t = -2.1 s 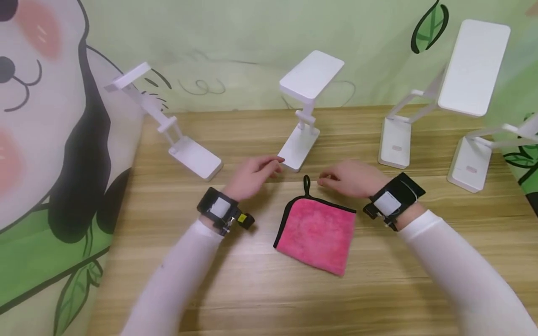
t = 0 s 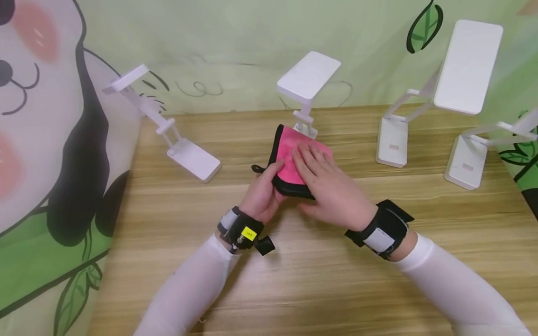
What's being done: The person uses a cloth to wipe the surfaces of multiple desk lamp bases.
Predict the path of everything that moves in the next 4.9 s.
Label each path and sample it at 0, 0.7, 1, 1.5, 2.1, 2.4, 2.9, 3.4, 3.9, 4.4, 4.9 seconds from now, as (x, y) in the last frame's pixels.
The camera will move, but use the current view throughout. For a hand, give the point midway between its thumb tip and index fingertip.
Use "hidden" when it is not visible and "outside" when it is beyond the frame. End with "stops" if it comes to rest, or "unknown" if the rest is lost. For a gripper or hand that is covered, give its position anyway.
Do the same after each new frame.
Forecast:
pink cloth with black trim: (296, 161) (297, 157) (314, 158) (317, 166) (311, 163) (284, 164) (246, 188) (241, 190) (240, 192) (237, 180) (239, 198)
small white folding desk lamp: (165, 125) (165, 125) (165, 125) (166, 126) (202, 134) (226, 144) stops
left hand: (284, 158) (256, 151) (181, 145) (176, 123) (214, 134) (234, 145) (238, 148) stops
right hand: (290, 180) (304, 158) (316, 146) (315, 152) (313, 150) (291, 157) (245, 198) (234, 196) (233, 198) (232, 184) (236, 201)

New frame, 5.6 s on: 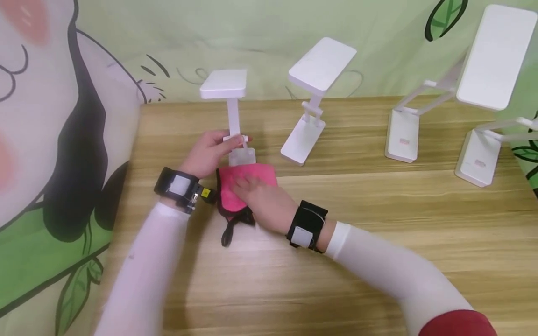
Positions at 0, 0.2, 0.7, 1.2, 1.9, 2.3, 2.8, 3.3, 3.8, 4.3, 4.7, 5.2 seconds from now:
pink cloth with black trim: (244, 189) (240, 172) (241, 192) (244, 188) (240, 172) (246, 196) (240, 172) (246, 193) (239, 171) (246, 184) (248, 196) (241, 169)
right hand: (238, 189) (234, 175) (239, 193) (243, 191) (232, 175) (240, 203) (231, 173) (242, 200) (233, 170) (246, 188) (246, 200) (234, 172)

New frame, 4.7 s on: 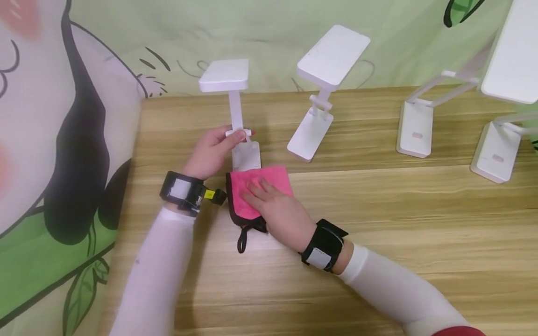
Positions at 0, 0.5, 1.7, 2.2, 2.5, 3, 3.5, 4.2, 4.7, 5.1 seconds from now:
pink cloth with black trim: (254, 194) (246, 167) (251, 187) (248, 177) (254, 183) (269, 166) (270, 170) (270, 170) (279, 168) (313, 161)
small white folding desk lamp: (238, 132) (237, 132) (237, 132) (237, 131) (237, 131) (231, 117) (225, 104) stops
left hand: (248, 137) (247, 137) (247, 137) (246, 136) (246, 134) (238, 119) (232, 105) (232, 103) (214, 94) (265, 110)
right hand: (251, 199) (239, 170) (243, 190) (242, 181) (255, 186) (282, 167) (285, 171) (283, 170) (291, 166) (311, 160)

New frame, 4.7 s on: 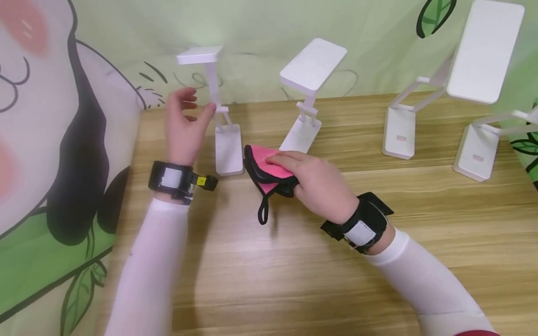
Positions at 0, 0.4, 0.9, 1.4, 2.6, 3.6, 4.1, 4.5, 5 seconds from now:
pink cloth with black trim: (268, 169) (300, 162) (326, 162) (332, 159) (294, 160) (295, 161) (291, 158) (296, 162) (290, 160)
small white folding desk lamp: (308, 105) (308, 105) (308, 103) (306, 107) (299, 117) stops
left hand: (207, 102) (254, 115) (306, 108) (306, 117) (300, 129) stops
right hand: (279, 167) (298, 161) (321, 159) (327, 157) (280, 167) (281, 172) (280, 162) (289, 172) (279, 166)

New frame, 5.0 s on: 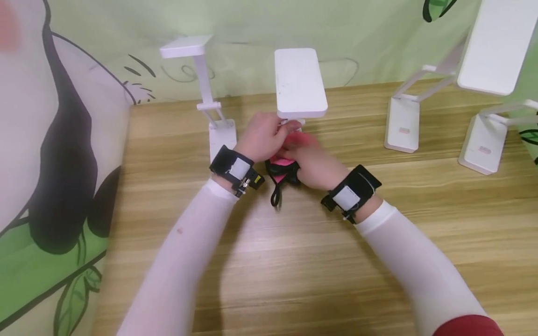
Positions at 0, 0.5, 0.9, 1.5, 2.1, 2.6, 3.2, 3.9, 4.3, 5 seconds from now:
pink cloth with black trim: (288, 157) (294, 174) (289, 156) (292, 165) (295, 173) (290, 153) (291, 159) (296, 171) (290, 152) (296, 173)
right hand: (277, 163) (289, 181) (280, 162) (281, 168) (289, 182) (283, 155) (283, 162) (281, 178) (285, 154) (285, 180)

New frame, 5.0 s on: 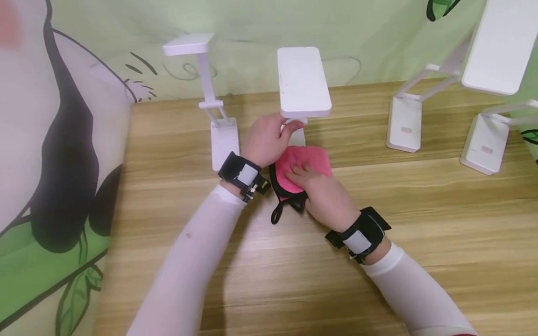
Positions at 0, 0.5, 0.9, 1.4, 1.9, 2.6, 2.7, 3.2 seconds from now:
pink cloth with black trim: (298, 172) (300, 170) (306, 171) (308, 173) (320, 150) (310, 141) (318, 149) (312, 143)
small white folding desk lamp: (298, 114) (284, 109) (266, 103) (261, 102) stops
left hand: (297, 126) (286, 121) (269, 116) (264, 116) unknown
right hand: (287, 179) (302, 171) (315, 168) (316, 169) (328, 143) (310, 145) (312, 150) (434, 106)

